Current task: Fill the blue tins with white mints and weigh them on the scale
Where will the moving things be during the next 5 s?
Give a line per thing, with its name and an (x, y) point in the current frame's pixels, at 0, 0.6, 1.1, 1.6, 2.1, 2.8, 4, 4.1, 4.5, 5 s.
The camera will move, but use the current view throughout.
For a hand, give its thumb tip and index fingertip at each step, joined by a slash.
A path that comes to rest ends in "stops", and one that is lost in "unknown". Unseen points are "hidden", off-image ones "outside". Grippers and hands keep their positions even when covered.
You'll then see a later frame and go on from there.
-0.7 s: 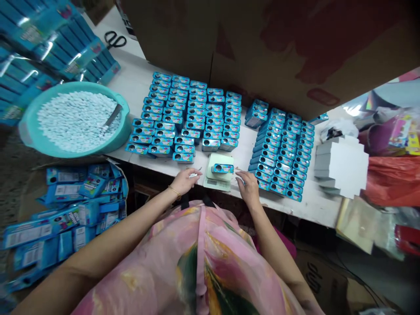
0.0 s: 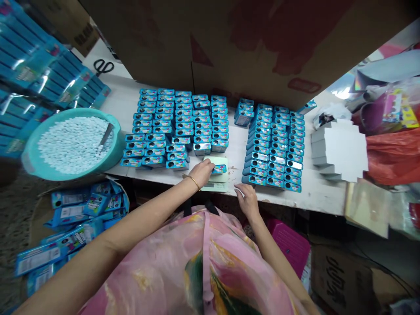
blue mint tin: (219, 169) (219, 169) (219, 169) (215, 170) (205, 176) (216, 166) (234, 124) stops
blue mint tin: (243, 115) (243, 115) (243, 115) (243, 115) (243, 115) (243, 115) (240, 113) (240, 113) (242, 126) (214, 168)
handful of white mints: hidden hidden hidden (184, 186) (194, 178) (181, 183) (157, 199) (159, 197) (165, 191) (173, 189)
left hand: (214, 171)/(216, 170) (187, 176)/(186, 174) (193, 177)/(194, 174) (187, 179)/(189, 179) (194, 170)/(196, 171) (183, 178)/(185, 176) (156, 196)/(157, 190) (159, 195)/(159, 189) (165, 188)/(167, 184) (174, 185)/(176, 182)
right hand: (237, 190)/(234, 186) (235, 191)/(232, 188) (233, 189)/(231, 183) (218, 173)/(217, 166) (214, 181)/(209, 171) (219, 168)/(221, 161) (243, 115)/(239, 113) (242, 114)/(238, 116) (247, 131)/(243, 126) (223, 169)/(223, 161)

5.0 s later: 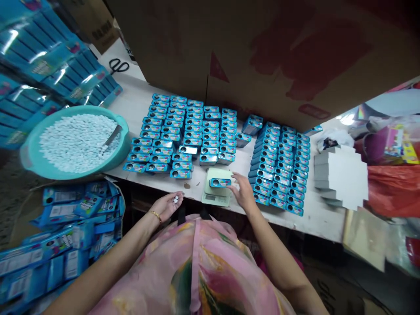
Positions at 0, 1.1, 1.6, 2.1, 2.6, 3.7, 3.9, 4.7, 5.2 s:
blue mint tin: (220, 183) (212, 183) (215, 186) (217, 188) (217, 189) (221, 184) (221, 184) (221, 184) (212, 191)
handful of white mints: (176, 199) hidden hidden hidden (208, 187) (186, 195) (186, 195) (188, 193) (200, 188)
left hand: (177, 195)/(179, 191) (203, 177)/(209, 179) (206, 178)/(211, 178) (211, 179)/(216, 180) (211, 179)/(215, 177) (187, 188)/(191, 186) (188, 188)/(192, 186) (189, 186)/(193, 185) (201, 180)/(206, 179)
right hand: (230, 186)/(231, 177) (214, 194)/(204, 186) (214, 198)/(204, 192) (217, 201)/(206, 194) (223, 195)/(218, 183) (229, 195)/(236, 180) (232, 198)/(239, 183) (225, 193)/(230, 180) (219, 195)/(215, 184)

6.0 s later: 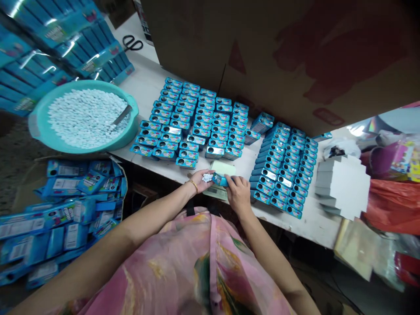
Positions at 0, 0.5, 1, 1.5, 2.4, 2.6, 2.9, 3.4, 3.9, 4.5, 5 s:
blue mint tin: (220, 180) (222, 179) (226, 178) (227, 177) (223, 175) (249, 162) (249, 140) stops
blue mint tin: (262, 124) (262, 124) (262, 124) (262, 124) (262, 124) (262, 124) (262, 124) (260, 122) (259, 121) (248, 156) (224, 180)
handful of white mints: (207, 178) (207, 176) (186, 182) (190, 195) (189, 196) (181, 192) (174, 190) (162, 195) (165, 193) (178, 185) (188, 196)
left hand: (210, 170)/(214, 170) (210, 169)/(214, 169) (188, 175)/(192, 173) (194, 190)/(199, 188) (193, 193)/(199, 189) (184, 188)/(189, 182) (176, 185)/(179, 177) (166, 189)/(167, 184) (168, 187)/(169, 182) (181, 181)/(185, 177) (190, 193)/(197, 187)
right hand: (227, 186)/(225, 175) (230, 187)/(229, 176) (230, 185)/(237, 171) (222, 205)/(219, 201) (231, 181)/(228, 170) (255, 168)/(256, 157) (255, 145)/(253, 136) (269, 122)/(268, 117) (261, 124)/(259, 121) (255, 162)/(252, 158) (202, 201)/(199, 191)

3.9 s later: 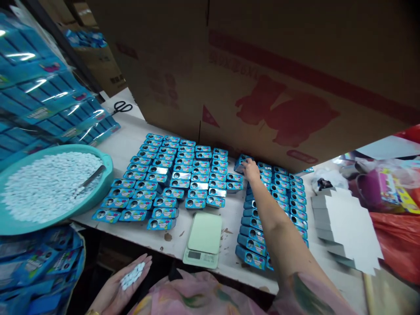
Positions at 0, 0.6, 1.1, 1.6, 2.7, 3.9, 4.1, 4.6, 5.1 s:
blue mint tin: (242, 165) (230, 217) (206, 250) (206, 250) (206, 250) (195, 250) (198, 249) (198, 251) (211, 238)
handful of white mints: (133, 276) (151, 260) (160, 282) (152, 306) (158, 285) hidden hidden (190, 242) (176, 245)
left hand: (137, 266)/(143, 254) (155, 253)/(162, 244) (163, 276)/(173, 264) (157, 300)/(168, 287) (164, 271)/(168, 273) (194, 232)/(198, 233) (196, 231)/(199, 235) (197, 229)/(200, 230) (180, 235)/(184, 234)
right hand: (245, 168)/(242, 165) (237, 225)/(235, 218) (176, 292)/(173, 274) (161, 302)/(159, 293) (213, 270)/(218, 252) (189, 271)/(178, 259) (190, 271)/(179, 257) (198, 262)/(187, 247) (214, 245)/(217, 232)

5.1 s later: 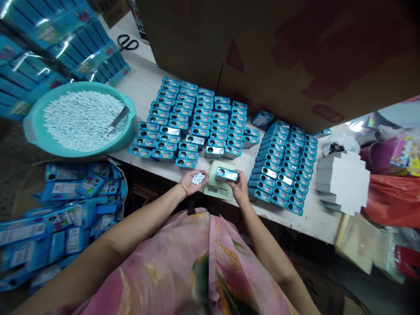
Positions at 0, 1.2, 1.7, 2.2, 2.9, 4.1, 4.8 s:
blue mint tin: (227, 175) (228, 179) (228, 179) (226, 179) (215, 183) (225, 179) (226, 179)
handful of white mints: (198, 179) (181, 204) (177, 182) (102, 144) (204, 179) (183, 188) (184, 187)
left hand: (201, 172)/(203, 171) (187, 196)/(190, 195) (177, 171)/(179, 171) (89, 137)/(103, 134) (207, 170)/(213, 171) (184, 182)/(188, 178) (186, 182)/(190, 177)
right hand: (230, 179)/(233, 171) (189, 206)/(188, 205) (234, 189)/(244, 178) (227, 184)/(229, 176) (224, 191)/(220, 177) (246, 193)/(251, 183) (232, 190)/(240, 177)

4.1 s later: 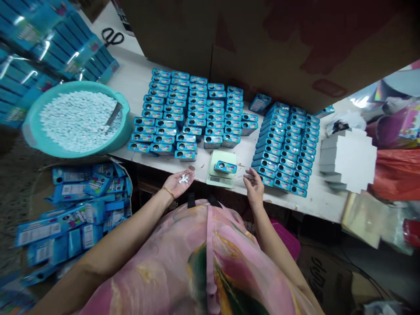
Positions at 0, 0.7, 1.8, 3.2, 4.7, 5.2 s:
handful of white mints: (184, 179) (185, 179) (207, 171) (186, 177) hidden hidden
left hand: (185, 173)/(188, 170) (186, 173)/(189, 168) (206, 163)/(210, 164) (187, 171)/(190, 168) (225, 165)/(229, 159) (203, 156)/(204, 154)
right hand: (246, 178)/(251, 169) (233, 177)/(239, 164) (224, 180)/(217, 169) (241, 174)/(245, 165) (243, 179)/(241, 173) (243, 175)/(240, 170)

